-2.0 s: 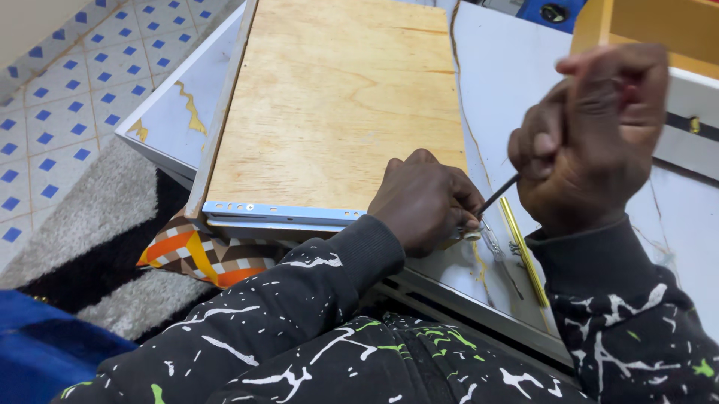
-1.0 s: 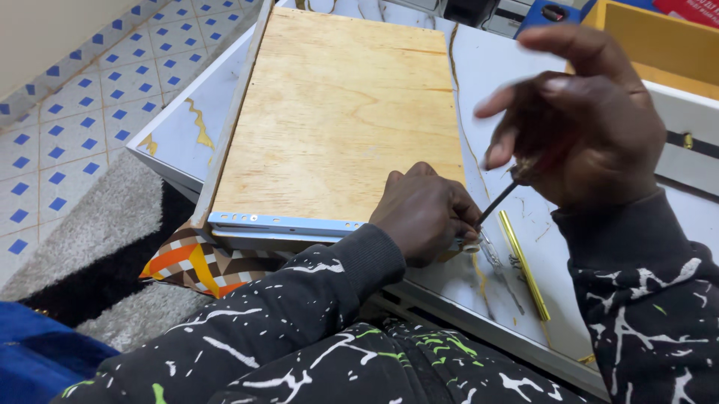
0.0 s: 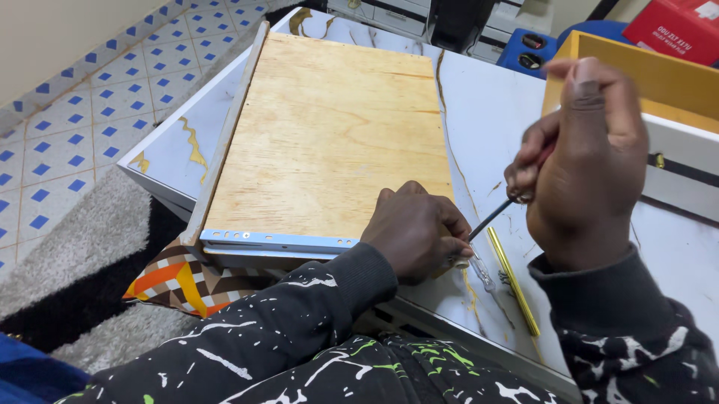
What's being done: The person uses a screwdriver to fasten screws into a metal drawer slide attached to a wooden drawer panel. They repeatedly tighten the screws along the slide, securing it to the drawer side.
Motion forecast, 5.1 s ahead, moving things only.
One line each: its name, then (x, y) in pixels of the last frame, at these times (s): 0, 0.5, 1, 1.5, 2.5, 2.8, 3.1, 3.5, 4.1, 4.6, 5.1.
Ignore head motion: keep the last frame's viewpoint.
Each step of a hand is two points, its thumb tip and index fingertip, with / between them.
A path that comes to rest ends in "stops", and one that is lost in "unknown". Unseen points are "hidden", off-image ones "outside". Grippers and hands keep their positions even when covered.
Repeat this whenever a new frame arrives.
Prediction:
red-handled screwdriver: (524, 189) (500, 192) (526, 194) (512, 177) (514, 201) (502, 195) (491, 191) (503, 188) (523, 200) (514, 185) (496, 188)
left hand: (472, 255)/(459, 248) (467, 250)/(460, 245) (475, 260)/(458, 247) (474, 251)/(461, 243) (475, 251)/(461, 245) (468, 241)/(464, 240) (467, 240)/(466, 233) (467, 243)/(463, 235) (456, 255)/(460, 223) (461, 245)/(456, 232) (459, 236)/(458, 232)
right hand: (587, 75)/(551, 75) (543, 86)/(539, 142) (607, 78)/(573, 134) (552, 56)/(514, 122) (584, 83)/(555, 146) (551, 80)/(530, 158) (518, 92)/(531, 148) (539, 84)/(544, 138) (614, 81)/(574, 149) (586, 117)/(556, 144) (556, 95)/(524, 140)

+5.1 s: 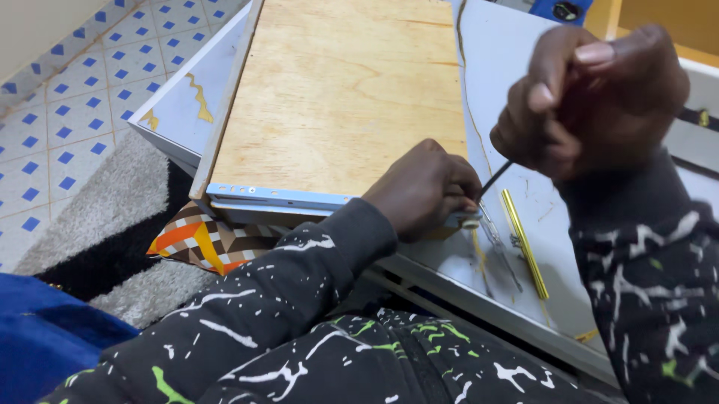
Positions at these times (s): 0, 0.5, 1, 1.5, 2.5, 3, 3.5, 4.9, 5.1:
red-handled screwdriver: (525, 147) (512, 136) (536, 135) (516, 142) (543, 134) (513, 140) (540, 148) (554, 140) (548, 147)
right hand: (612, 29)/(565, 88) outside/(554, 66) outside/(583, 79) outside/(571, 91) (674, 14)/(580, 71) (572, 6)/(566, 92) (655, 12)/(599, 96) (693, 47)/(619, 88) (688, 64)/(622, 101)

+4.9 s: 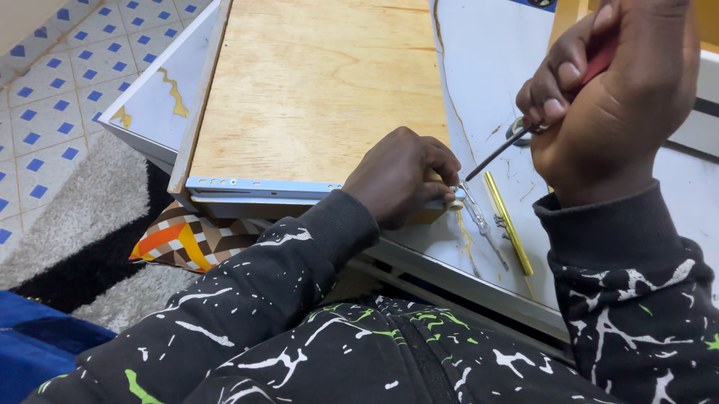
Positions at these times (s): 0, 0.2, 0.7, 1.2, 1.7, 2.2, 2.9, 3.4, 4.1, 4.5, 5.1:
red-handled screwdriver: (534, 122) (528, 130) (525, 133) (520, 132) (488, 118) (519, 121) (490, 108) (506, 115) (479, 108) (482, 118) (478, 112)
left hand: (452, 191)/(453, 178) (451, 192)/(450, 182) (453, 189)/(451, 183) (460, 198)/(450, 186) (455, 191)/(456, 181) (469, 204)/(454, 189) (461, 191)/(461, 183) (470, 202)/(455, 187) (462, 190)/(458, 183) (459, 190)/(455, 180) (450, 180)/(460, 174)
right hand: (667, 18)/(596, 66) (663, 36)/(600, 79) (653, 42)/(591, 85) (624, 24)/(568, 85) outside/(512, 68) outside/(574, 52) outside/(513, 38) outside/(556, 47) outside/(513, 46) outside/(516, 49) outside/(519, 48)

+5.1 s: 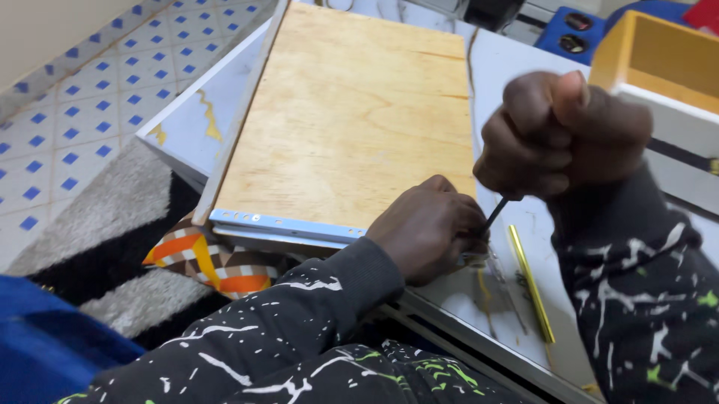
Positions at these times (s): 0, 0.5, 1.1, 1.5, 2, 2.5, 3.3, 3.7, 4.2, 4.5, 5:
red-handled screwdriver: (510, 192) (507, 197) (536, 181) (513, 200) (510, 232) (508, 203) (538, 204) (605, 205) (628, 264) (605, 241) (570, 228)
left hand: (473, 239)/(482, 233) (478, 249)/(481, 243) (480, 246)/(472, 238) (479, 254)/(477, 241) (468, 250)/(483, 240) (466, 245)/(477, 236) (474, 251)/(474, 239) (473, 257)/(470, 240) (473, 247)/(471, 239) stops
right hand: (574, 56)/(556, 135) (535, 66)/(536, 137) (621, 49)/(547, 111) (556, 91)/(555, 161) (604, 100)/(545, 172) (539, 93)/(547, 154) (607, 73)/(594, 142) outside/(697, 157) outside/(707, 205) outside/(694, 207) (709, 133)/(647, 203)

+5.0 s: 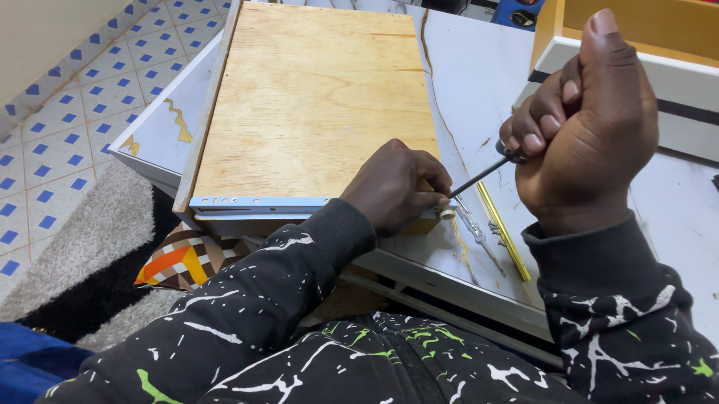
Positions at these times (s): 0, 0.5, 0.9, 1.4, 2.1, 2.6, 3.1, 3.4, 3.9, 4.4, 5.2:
red-handled screwdriver: (518, 151) (504, 139) (490, 135) (454, 152) (507, 131) (503, 142) (517, 142) (498, 118) (486, 134) (488, 129) (471, 146)
left hand: (444, 200)/(445, 194) (445, 201)/(445, 194) (451, 216)/(442, 201) (451, 209)/(446, 198) (452, 224)/(449, 196) (453, 219)/(447, 198) (465, 204)/(451, 198) (458, 198)/(453, 193) (453, 205)/(449, 196) (464, 196)/(453, 194) (455, 200)/(454, 195)
right hand: (614, 37)/(579, 116) (585, 25)/(541, 81) (524, 36)/(484, 71) (466, 17)/(468, 104) (581, 34)/(537, 42) (579, 32)/(556, 106) (611, 26)/(562, 80) (527, 27)/(501, 37) (536, 1)/(520, 77) (543, 26)/(519, 70) (511, 20)/(506, 93)

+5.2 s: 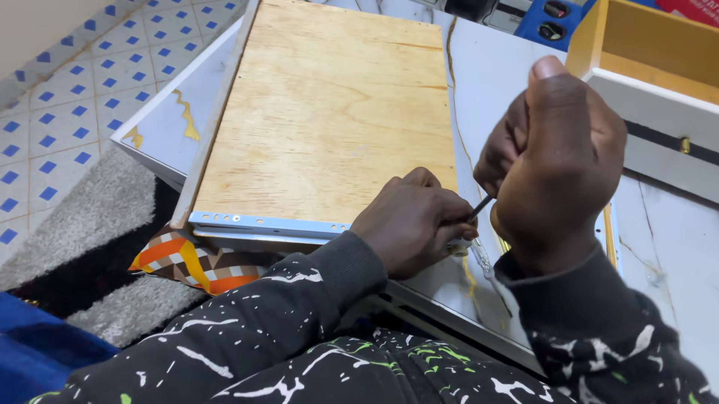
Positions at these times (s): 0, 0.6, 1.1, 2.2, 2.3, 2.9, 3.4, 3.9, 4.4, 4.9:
red-handled screwdriver: (497, 191) (493, 177) (495, 189) (505, 196) (500, 196) (496, 204) (502, 189) (513, 198) (501, 172) (485, 179)
left hand: (470, 236)/(468, 229) (469, 214)/(471, 214) (469, 225)/(467, 225) (490, 219)/(485, 211) (491, 211)/(496, 204) (469, 218)/(485, 226) (466, 208)/(492, 207) (450, 208)/(465, 189) (450, 245)/(442, 224) (453, 241)/(449, 229)
right hand: (553, 67)/(538, 139) (548, 62)/(509, 120) (565, 53)/(544, 127) (615, 66)/(563, 138) (600, 65)/(558, 138) (545, 91)/(537, 157) (568, 61)/(517, 144) (597, 70)/(566, 149) (554, 87)/(521, 95) (539, 49)/(510, 111)

